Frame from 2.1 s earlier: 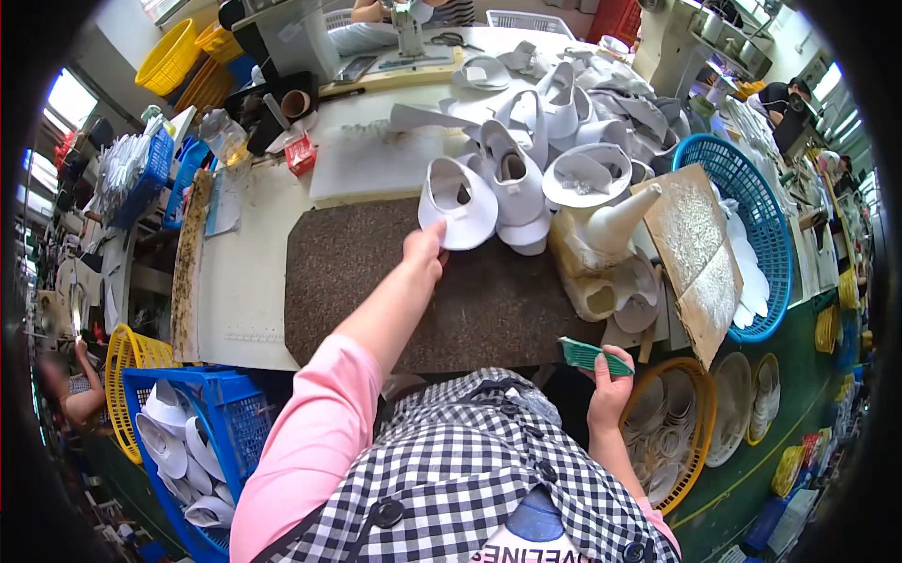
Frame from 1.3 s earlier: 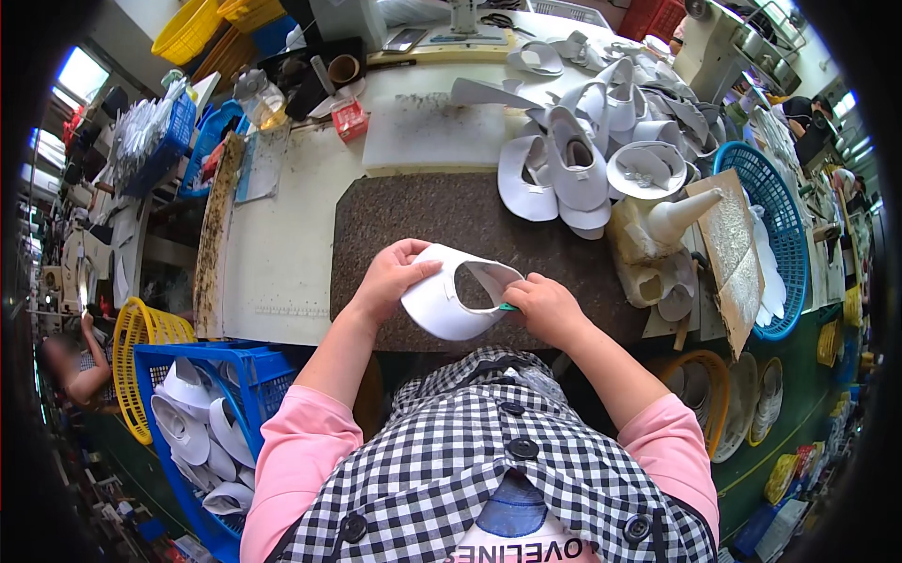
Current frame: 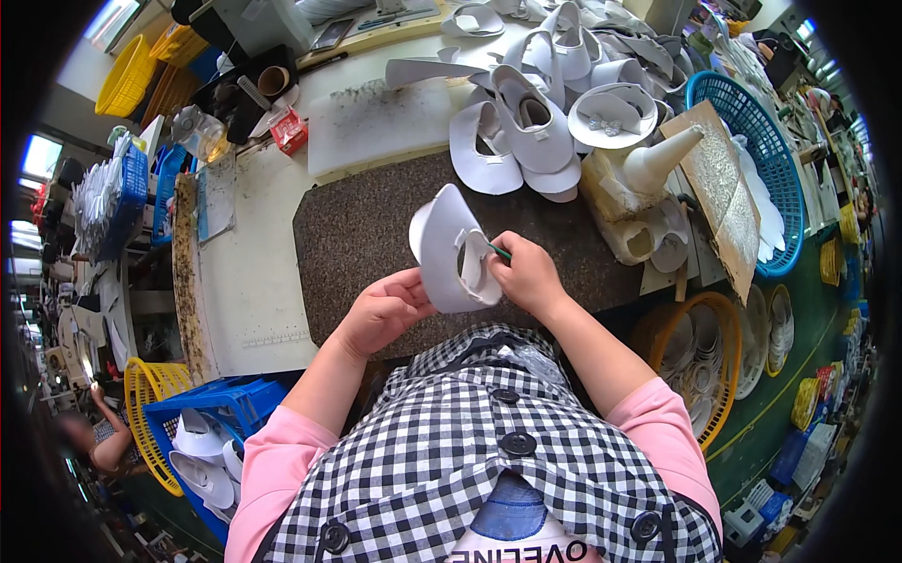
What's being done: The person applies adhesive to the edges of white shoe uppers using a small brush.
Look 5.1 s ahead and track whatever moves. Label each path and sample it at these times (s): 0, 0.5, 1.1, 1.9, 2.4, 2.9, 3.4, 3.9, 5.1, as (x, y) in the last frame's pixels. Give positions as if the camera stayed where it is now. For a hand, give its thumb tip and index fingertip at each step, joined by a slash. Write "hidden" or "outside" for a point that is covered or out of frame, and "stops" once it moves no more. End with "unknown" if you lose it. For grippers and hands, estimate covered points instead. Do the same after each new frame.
green glue brush: (500, 253) (478, 299) (476, 311) (488, 297) (503, 291) (650, 285) (652, 252) (606, 273) (529, 236)
white shoe upper: (454, 251) (414, 297) (424, 296) (448, 298) (481, 286) (456, 249) (466, 247) (471, 243) (493, 206)
left hand: (423, 304)/(444, 272) (466, 303)/(461, 294) (449, 307)/(445, 294) (455, 327)/(459, 311) (436, 278)/(462, 274) (420, 226)/(423, 215) (429, 221)/(447, 236) (462, 243)/(460, 233) (474, 218)/(478, 202)
right hand: (489, 258)/(493, 253) (474, 297)/(475, 284) (468, 315)/(473, 298) (474, 301)/(487, 293) (496, 295)/(509, 292) (688, 268)/(661, 257) (653, 243)/(657, 237) (615, 264)/(616, 257) (528, 240)/(531, 228)

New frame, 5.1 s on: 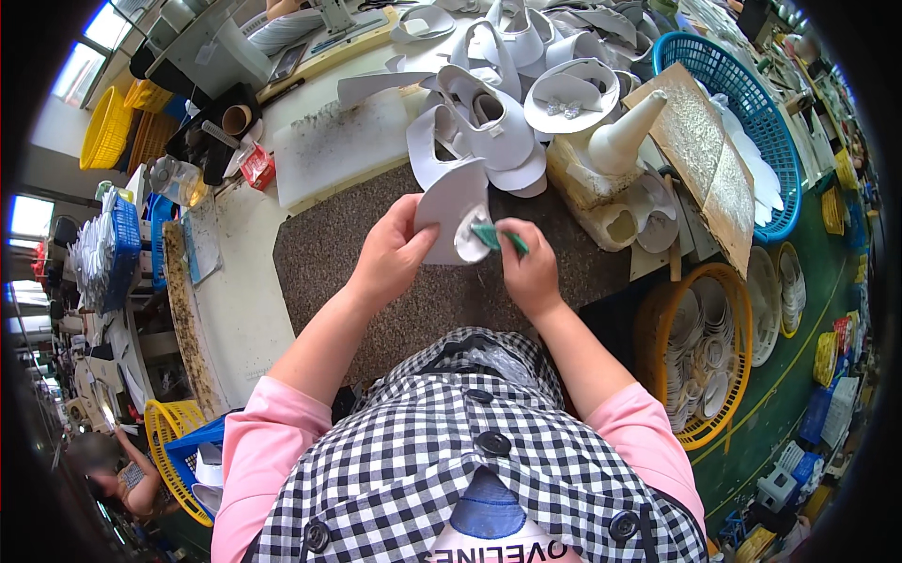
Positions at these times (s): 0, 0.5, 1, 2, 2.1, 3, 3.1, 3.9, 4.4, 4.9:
green glue brush: (499, 238) (472, 290) (480, 303) (642, 251) (622, 262) (411, 294) (411, 301) (599, 274) (633, 231) (548, 249)
white shoe upper: (454, 214) (442, 294) (450, 296) (408, 276) (411, 275) (413, 274) (415, 273) (407, 280) (396, 274) (450, 287)
left hand: (436, 229)/(439, 212) (431, 337)/(419, 313) (431, 334)/(429, 320) (383, 304)/(366, 294) (386, 302)/(373, 294) (383, 303)/(393, 297) (383, 303)/(393, 297) (363, 289)/(368, 279) (408, 231)/(415, 234) (452, 291)/(462, 278)
right hand: (499, 242)/(500, 229) (473, 282)/(474, 272) (481, 293)/(483, 284) (646, 245)/(646, 235) (627, 248)/(626, 237) (426, 297)/(409, 298) (426, 297)/(411, 296) (604, 271)/(609, 264) (636, 224)/(641, 216) (555, 236)/(554, 220)

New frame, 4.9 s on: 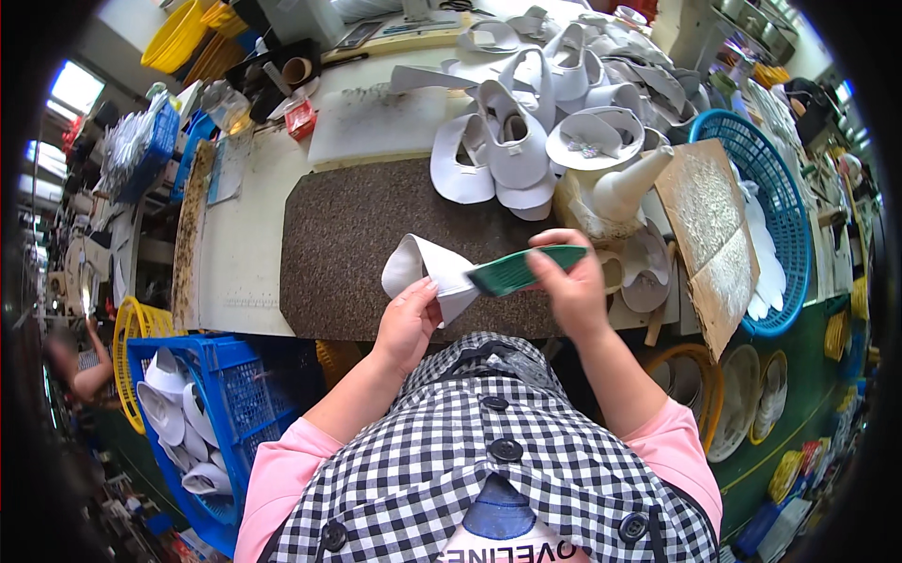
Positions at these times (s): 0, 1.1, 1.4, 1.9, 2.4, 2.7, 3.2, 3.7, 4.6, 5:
green glue brush: (524, 269) (453, 307) (465, 278) (407, 272) (402, 266) (397, 299) (452, 299) (625, 276) (453, 261) (432, 278)
white shoe upper: (428, 277) (426, 276) (429, 286) (398, 290) (393, 284) (386, 281) (413, 281) (435, 267) (436, 272) (425, 273)
left hand: (429, 281)/(443, 274) (402, 282)/(426, 268) (398, 271)/(421, 260) (354, 266)/(385, 256) (369, 292)/(387, 288) (354, 285)/(368, 272) (377, 287)/(387, 275) (415, 284)/(412, 262) (420, 289)/(420, 266) (400, 288)/(404, 267)
right hand: (535, 259)/(539, 244) (476, 334)/(459, 325) (479, 293)/(461, 281) (433, 291)/(405, 283) (403, 265)/(402, 255) (413, 300)/(398, 296) (461, 298)/(455, 289) (631, 272)/(638, 268) (460, 263)/(463, 251) (445, 282)/(439, 275)

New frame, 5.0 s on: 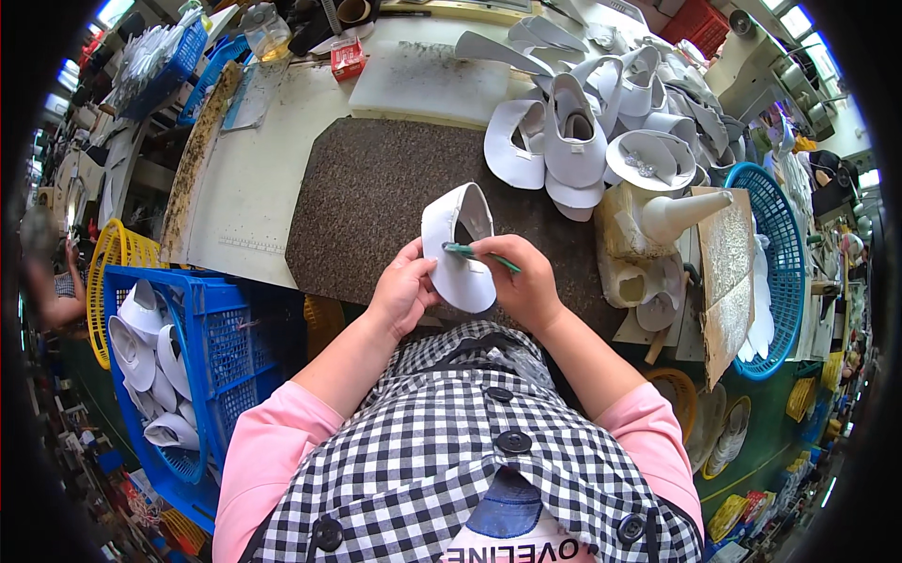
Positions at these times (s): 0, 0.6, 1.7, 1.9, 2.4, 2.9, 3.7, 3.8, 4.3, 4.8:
green glue brush: (478, 255) (469, 281) (497, 242) (478, 282) (528, 213) (484, 229) (403, 224) (368, 239) (461, 262) (551, 438)
white shoe upper: (458, 248) (441, 250) (432, 251) (426, 260) (434, 250) (407, 267) (163, 389) (174, 410) (132, 358) (132, 358)
left hand: (431, 258)/(435, 237) (406, 252)/(411, 239) (398, 262)/(392, 251) (394, 265)/(389, 255) (400, 266)/(398, 254) (365, 295)/(364, 289) (154, 412)/(148, 405) (173, 425)/(167, 426) (222, 194)/(215, 169) (512, 158)/(511, 169)
right hand: (489, 262)/(488, 253) (474, 284)/(460, 276) (496, 250)/(494, 241) (481, 291)/(472, 285) (533, 209)/(534, 202) (489, 215)/(487, 205) (415, 209)/(415, 198) (381, 216)/(383, 206) (469, 254)/(476, 246) (566, 442)/(571, 438)

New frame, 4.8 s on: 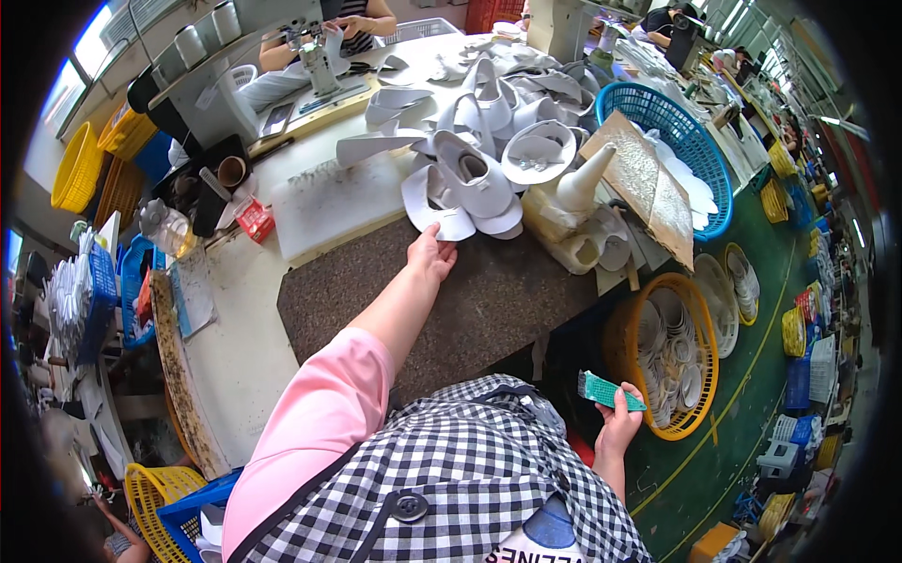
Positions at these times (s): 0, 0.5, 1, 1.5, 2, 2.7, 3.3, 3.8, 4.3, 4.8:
green glue brush: (610, 394) (613, 303) (496, 309) (472, 302) (594, 289) (607, 258) (471, 277) (479, 320) (461, 281) (461, 314)
white shoe upper: (435, 204) (384, 221) (443, 298) (447, 305) (450, 286) (442, 291) (446, 287) (457, 287) (432, 293) (445, 307)
left hand: (435, 222)/(439, 230) (357, 231)/(355, 220) (363, 308)/(408, 287) (429, 314)/(423, 302) (429, 286)/(423, 265) (420, 289)/(414, 273) (427, 282)/(422, 264) (457, 263)/(442, 253) (421, 331)/(405, 322) (438, 352)/(426, 351)
right hand: (622, 387)/(624, 382) (618, 291)/(613, 289) (493, 315)/(478, 303) (469, 334)/(466, 300) (608, 257)/(590, 264) (609, 253)/(611, 247) (475, 276)/(476, 263) (480, 320)/(474, 308) (466, 273)/(466, 262) (462, 302)/(461, 292)

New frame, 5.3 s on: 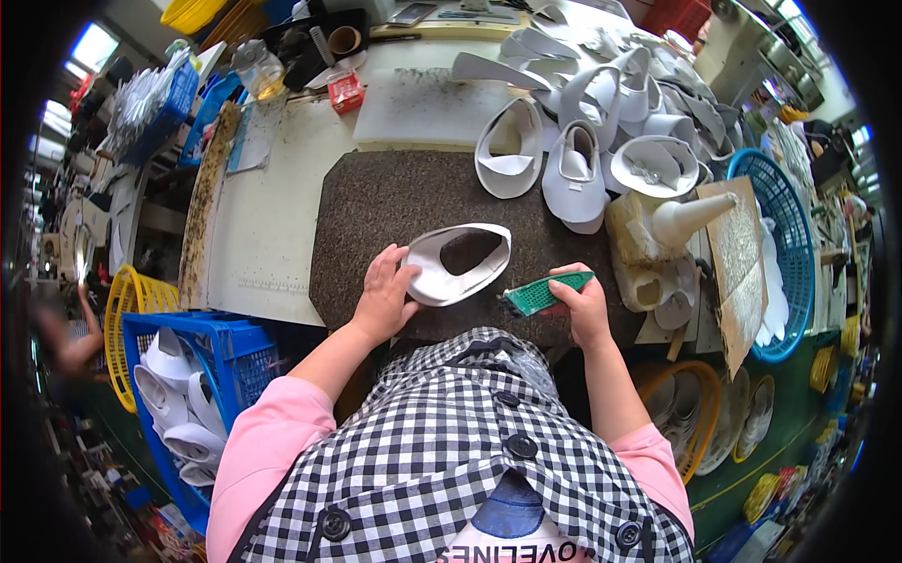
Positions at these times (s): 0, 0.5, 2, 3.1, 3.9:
green glue brush: (545, 291) (452, 242) (484, 299) (650, 316) (532, 269)
white shoe upper: (455, 263) (454, 258) (457, 261) (488, 263) (482, 257)
left hand: (414, 299)/(417, 267) (418, 267)/(413, 269) (401, 282)/(399, 276) (476, 271)/(481, 259) (457, 253)/(478, 247)
right hand: (549, 283)/(550, 274) (457, 247)/(459, 237) (488, 303)/(488, 293) (659, 302)/(662, 296) (531, 280)/(524, 266)

